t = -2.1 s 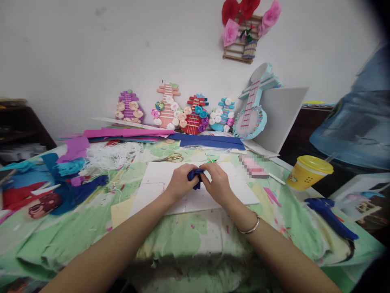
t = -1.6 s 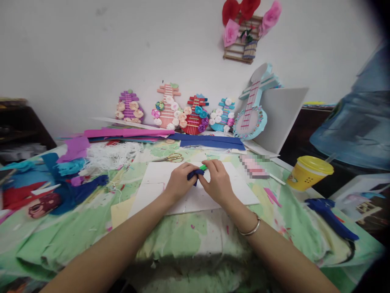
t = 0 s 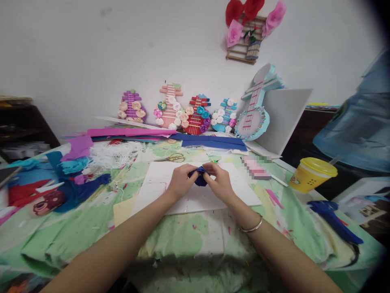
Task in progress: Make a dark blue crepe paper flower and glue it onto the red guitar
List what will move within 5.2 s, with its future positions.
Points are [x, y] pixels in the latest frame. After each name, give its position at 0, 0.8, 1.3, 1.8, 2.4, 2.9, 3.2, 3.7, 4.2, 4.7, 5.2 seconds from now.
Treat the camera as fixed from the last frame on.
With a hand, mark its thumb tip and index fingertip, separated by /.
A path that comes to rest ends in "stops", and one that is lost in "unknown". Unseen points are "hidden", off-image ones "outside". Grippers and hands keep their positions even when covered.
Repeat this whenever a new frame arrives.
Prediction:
left hand: [197, 171]/[203, 172] [197, 175]/[199, 180] [197, 176]/[200, 178] [198, 177]/[197, 179] [195, 178]/[198, 177] [198, 173]/[199, 170] [197, 174]/[201, 171] [196, 171]/[203, 170] [197, 172]/[204, 171] [197, 176]/[203, 174] [197, 177]/[200, 177]
right hand: [206, 174]/[203, 166] [204, 177]/[199, 174] [205, 176]/[200, 175] [205, 177]/[204, 178] [204, 180]/[203, 181] [206, 175]/[206, 177] [203, 177]/[201, 166] [210, 174]/[204, 169] [204, 176]/[201, 172] [205, 176]/[204, 175] [206, 177]/[205, 176]

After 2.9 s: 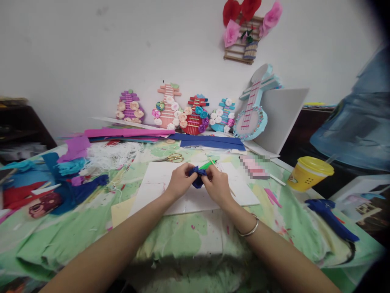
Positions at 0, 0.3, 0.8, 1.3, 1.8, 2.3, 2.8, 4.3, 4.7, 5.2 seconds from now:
left hand: [196, 173]/[197, 170] [195, 174]/[200, 171] [194, 171]/[201, 170] [195, 172]/[202, 171] [196, 176]/[201, 174] [195, 177]/[198, 177] [197, 175]/[201, 173] [199, 179]/[199, 162] [196, 174]/[201, 170] [196, 175]/[200, 172]
right hand: [204, 175]/[204, 177] [201, 177]/[199, 166] [208, 174]/[202, 169] [202, 176]/[199, 172] [203, 176]/[202, 175] [204, 177]/[203, 176] [206, 176]/[206, 175] [207, 175]/[202, 166] [204, 175]/[200, 168] [205, 174]/[201, 172]

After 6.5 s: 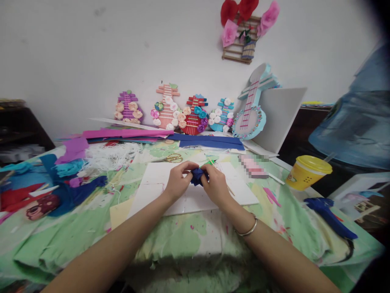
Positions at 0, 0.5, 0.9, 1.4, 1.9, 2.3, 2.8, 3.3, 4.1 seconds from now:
left hand: [192, 174]/[199, 168] [197, 176]/[201, 165] [192, 174]/[200, 170] [194, 174]/[194, 178] [193, 174]/[197, 172] [195, 175]/[198, 173] [197, 176]/[199, 169] [199, 177]/[201, 173] [195, 172]/[195, 166]
right hand: [204, 175]/[200, 172] [205, 174]/[201, 172] [204, 175]/[199, 174] [201, 177]/[201, 177] [201, 174]/[199, 165] [201, 177]/[198, 178] [203, 174]/[200, 166] [204, 173]/[200, 176] [199, 177]/[201, 163]

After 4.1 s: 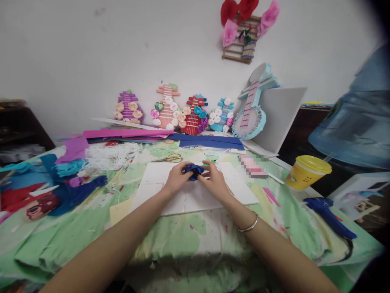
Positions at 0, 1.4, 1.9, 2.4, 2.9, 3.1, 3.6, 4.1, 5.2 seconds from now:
right hand: [199, 176]/[201, 163] [202, 172]/[197, 165] [203, 175]/[198, 171] [202, 178]/[200, 178] [205, 171]/[204, 169] [203, 173]/[205, 177] [201, 174]/[201, 178] [202, 175]/[202, 180] [198, 176]/[197, 166]

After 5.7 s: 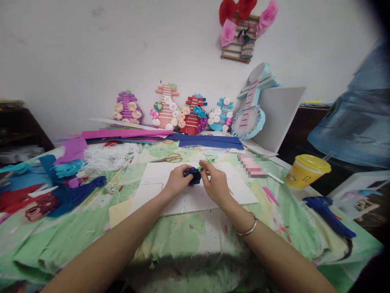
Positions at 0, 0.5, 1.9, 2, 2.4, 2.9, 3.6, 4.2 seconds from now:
left hand: [195, 175]/[197, 171] [194, 172]/[194, 166] [195, 174]/[194, 166] [194, 175]/[195, 167] [188, 162]/[193, 164] [185, 159]/[193, 163] [192, 171]/[191, 164] [195, 173]/[193, 168]
right hand: [204, 171]/[199, 162] [195, 177]/[194, 166] [203, 173]/[202, 176] [202, 173]/[202, 177] [204, 165]/[200, 168] [197, 176]/[196, 164] [193, 183]/[190, 174] [194, 179]/[192, 179]

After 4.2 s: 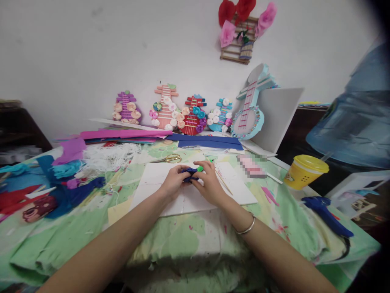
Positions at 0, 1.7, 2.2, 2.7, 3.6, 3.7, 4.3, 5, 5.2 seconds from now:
dark blue crepe paper flower: [190, 175] [191, 176] [188, 172] [186, 169] [180, 199] [179, 200] [178, 211] [170, 240] [171, 239]
red guitar with paper flowers: [192, 118] [192, 118] [194, 112] [196, 105] [186, 158] [184, 162] [178, 173] [178, 179] [179, 180]
right hand: [193, 179]/[192, 179] [207, 125]/[209, 124] unknown

